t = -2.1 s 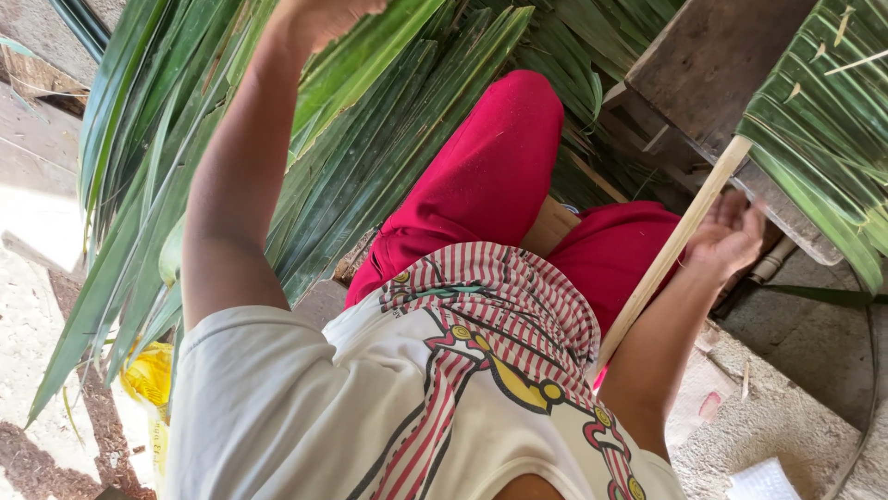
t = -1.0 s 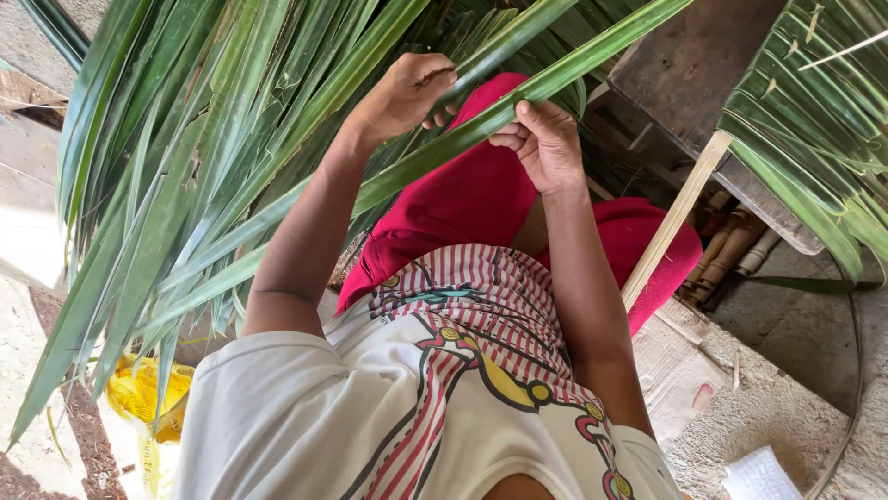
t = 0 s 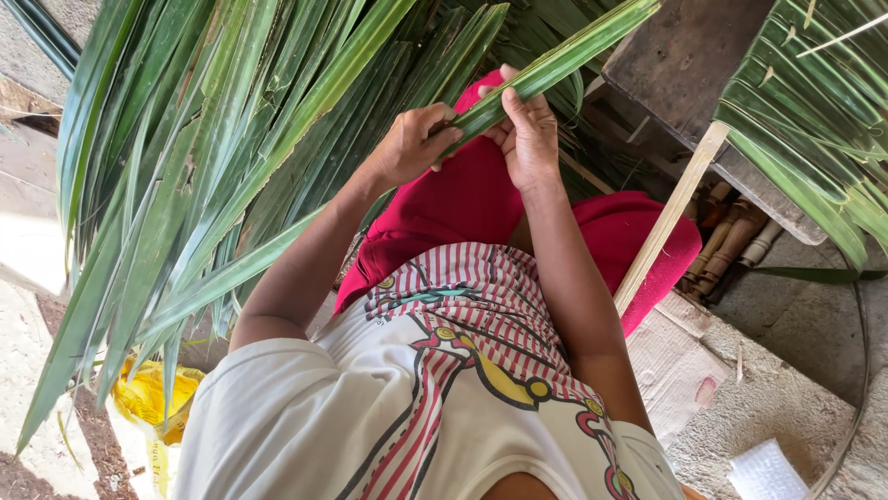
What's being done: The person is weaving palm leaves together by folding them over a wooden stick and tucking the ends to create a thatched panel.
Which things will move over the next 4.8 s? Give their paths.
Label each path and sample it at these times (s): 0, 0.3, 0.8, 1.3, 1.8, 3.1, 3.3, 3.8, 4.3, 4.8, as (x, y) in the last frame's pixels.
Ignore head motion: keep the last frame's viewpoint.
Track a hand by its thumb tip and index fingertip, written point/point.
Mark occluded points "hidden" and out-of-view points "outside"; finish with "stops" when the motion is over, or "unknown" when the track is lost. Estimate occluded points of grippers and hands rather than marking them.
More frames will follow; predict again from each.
long green palm leaf: (402, 160) (383, 173) (409, 155) (409, 155) (409, 155) hidden hidden hidden hidden hidden
long green palm leaf: (395, 158) (377, 171) (384, 167) (384, 167) (384, 167) hidden hidden hidden hidden hidden
long green palm leaf: hidden hidden (279, 153) (289, 121) (333, 175) (362, 158) (354, 174) (384, 219) (379, 219) (376, 229)
left hand: (457, 134)/(452, 139) (431, 141)/(433, 132) (366, 104)/(357, 81) (346, 84)/(328, 92) (356, 99)/(351, 100) (383, 139)/(387, 134) (378, 139)/(374, 150) (329, 102)/(327, 100) (397, 131)/(380, 127) (351, 87)/(339, 71)
right hand: (509, 95)/(504, 74) (504, 102)/(512, 81) (521, 111)/(518, 92) (524, 109)/(518, 91) (519, 113)/(514, 93) (497, 116)/(473, 99) (493, 121)/(473, 102) (479, 140)/(461, 135) (468, 159)/(453, 140) (472, 163)/(458, 145)

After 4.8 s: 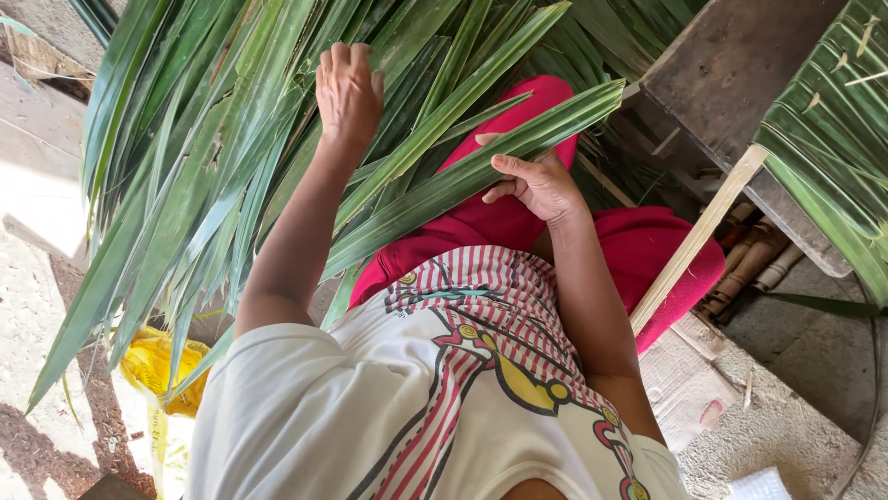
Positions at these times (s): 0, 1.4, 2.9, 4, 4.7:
left hand: (377, 75)/(367, 58) (351, 61)/(343, 54) (386, 89)/(384, 87) (365, 62)/(360, 54) (336, 44)/(339, 38)

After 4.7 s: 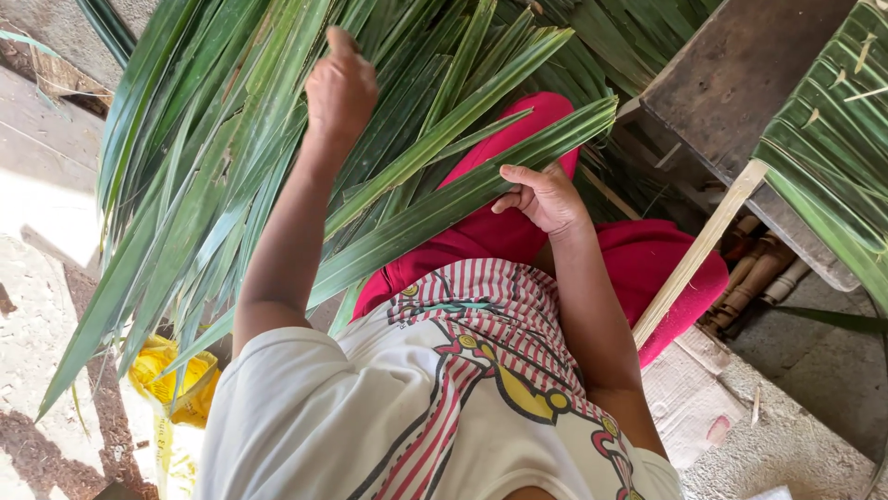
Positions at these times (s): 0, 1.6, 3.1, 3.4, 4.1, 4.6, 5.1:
long green palm leaf: (388, 239) (404, 230) (404, 225) (392, 230) (403, 220) (420, 209) (412, 219)
long green palm leaf: hidden hidden hidden (388, 110) (369, 160) (376, 185) (393, 170)
left hand: (345, 60)/(349, 54) (437, 156)/(444, 108) unknown
right hand: (508, 172)/(502, 161) (511, 175)/(509, 164) (506, 168)/(501, 154) (508, 164)/(499, 146) (486, 187)/(479, 147) (471, 101)/(493, 77) (465, 95)/(469, 93)

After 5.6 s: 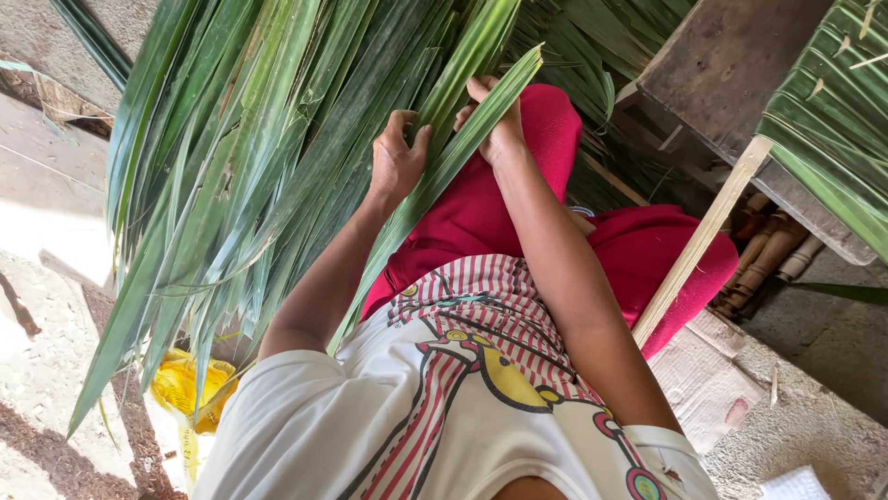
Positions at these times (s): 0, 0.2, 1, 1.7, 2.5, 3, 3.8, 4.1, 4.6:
long green palm leaf: (402, 222) (400, 226) (389, 214) (351, 216) (337, 233) (220, 216) (404, 169) (408, 177) (409, 187)
long green palm leaf: (395, 174) (396, 175) (395, 180) (419, 171) (449, 92) (443, 207) (423, 202) (421, 199) (419, 196)
left hand: (424, 130)/(415, 119) (425, 129)/(413, 117) (420, 150)/(418, 141) (379, 153)/(391, 156) (368, 155)/(387, 160) (253, 141)/(265, 140) (440, 110)/(443, 111) (454, 127)/(464, 127) (462, 139)/(464, 127)
right hand: (471, 79)/(470, 81) (471, 78)/(468, 81) (477, 61)/(481, 76) (470, 78)/(463, 71) outside (594, 45)/(597, 55) (500, 124)/(501, 110) (499, 123)/(505, 110) (478, 119)/(490, 104)

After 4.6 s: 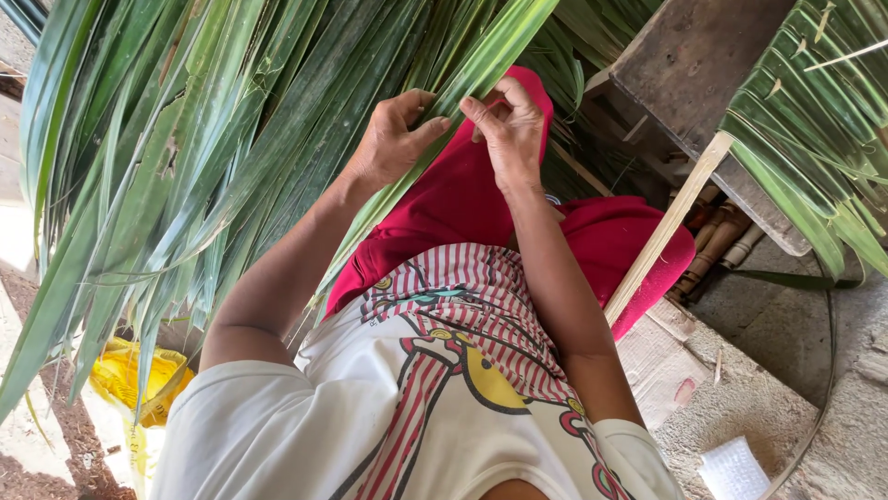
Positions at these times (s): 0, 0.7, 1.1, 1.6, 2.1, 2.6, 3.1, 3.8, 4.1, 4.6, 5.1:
long green palm leaf: (388, 174) (382, 163) (334, 163) hidden hidden hidden hidden hidden hidden hidden hidden
long green palm leaf: (400, 183) (398, 165) (388, 169) (386, 172) (395, 196) (381, 186) (376, 195) (370, 193) (383, 188) (519, 142) (558, 108)
broad dark green palm leaf: (284, 146) (284, 146) (284, 146) (284, 146) (284, 146) (285, 144) (349, 167) (348, 164) (361, 162) (555, 119) (620, 100)
left hand: (446, 125)/(448, 112) (406, 102)/(413, 102) (330, 29)/(331, 5) (403, 85)/(402, 72) (367, 53)/(357, 39) (337, 49)/(329, 18) (378, 141)/(385, 105) (368, 149)/(376, 110) (386, 149)/(389, 107) (650, 201)/(712, 166) (666, 189)/(713, 159)
right hand: (463, 104)/(476, 88) (451, 104)/(466, 81) (465, 86)/(498, 56) (465, 99)/(504, 56) (453, 95)/(436, 87) (450, 109)/(437, 86) (451, 106)/(444, 102) (456, 96)/(444, 100) (467, 101)/(462, 100) (750, 224)/(746, 215) (727, 209)/(725, 205)

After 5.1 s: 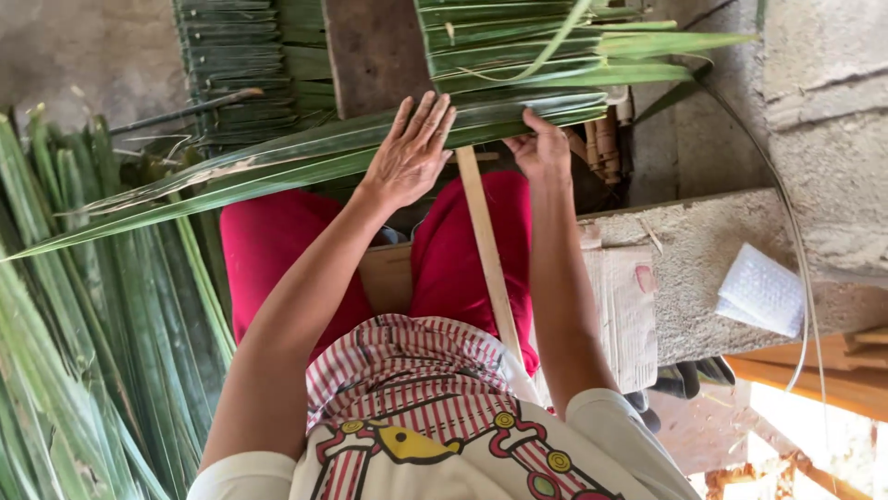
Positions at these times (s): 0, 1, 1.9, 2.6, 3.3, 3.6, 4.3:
long green palm leaf: (326, 169) (342, 167) (563, 137) (570, 121) (565, 141) stops
broad dark green palm leaf: (333, 140) (342, 142) (542, 120) (527, 116) (520, 125) (521, 132) (520, 125)
left hand: (451, 152)/(452, 106) (445, 138)/(433, 112) (462, 112)/(465, 119) (458, 112)/(462, 115) (437, 98)/(451, 104) (437, 105)/(443, 108) (418, 106)/(444, 109)
right hand: (529, 113)/(529, 109) (494, 110)/(492, 115) (503, 130)/(496, 162) (539, 98)/(528, 108) (538, 114)/(530, 120) (535, 121)/(534, 125) (534, 119)/(524, 129)

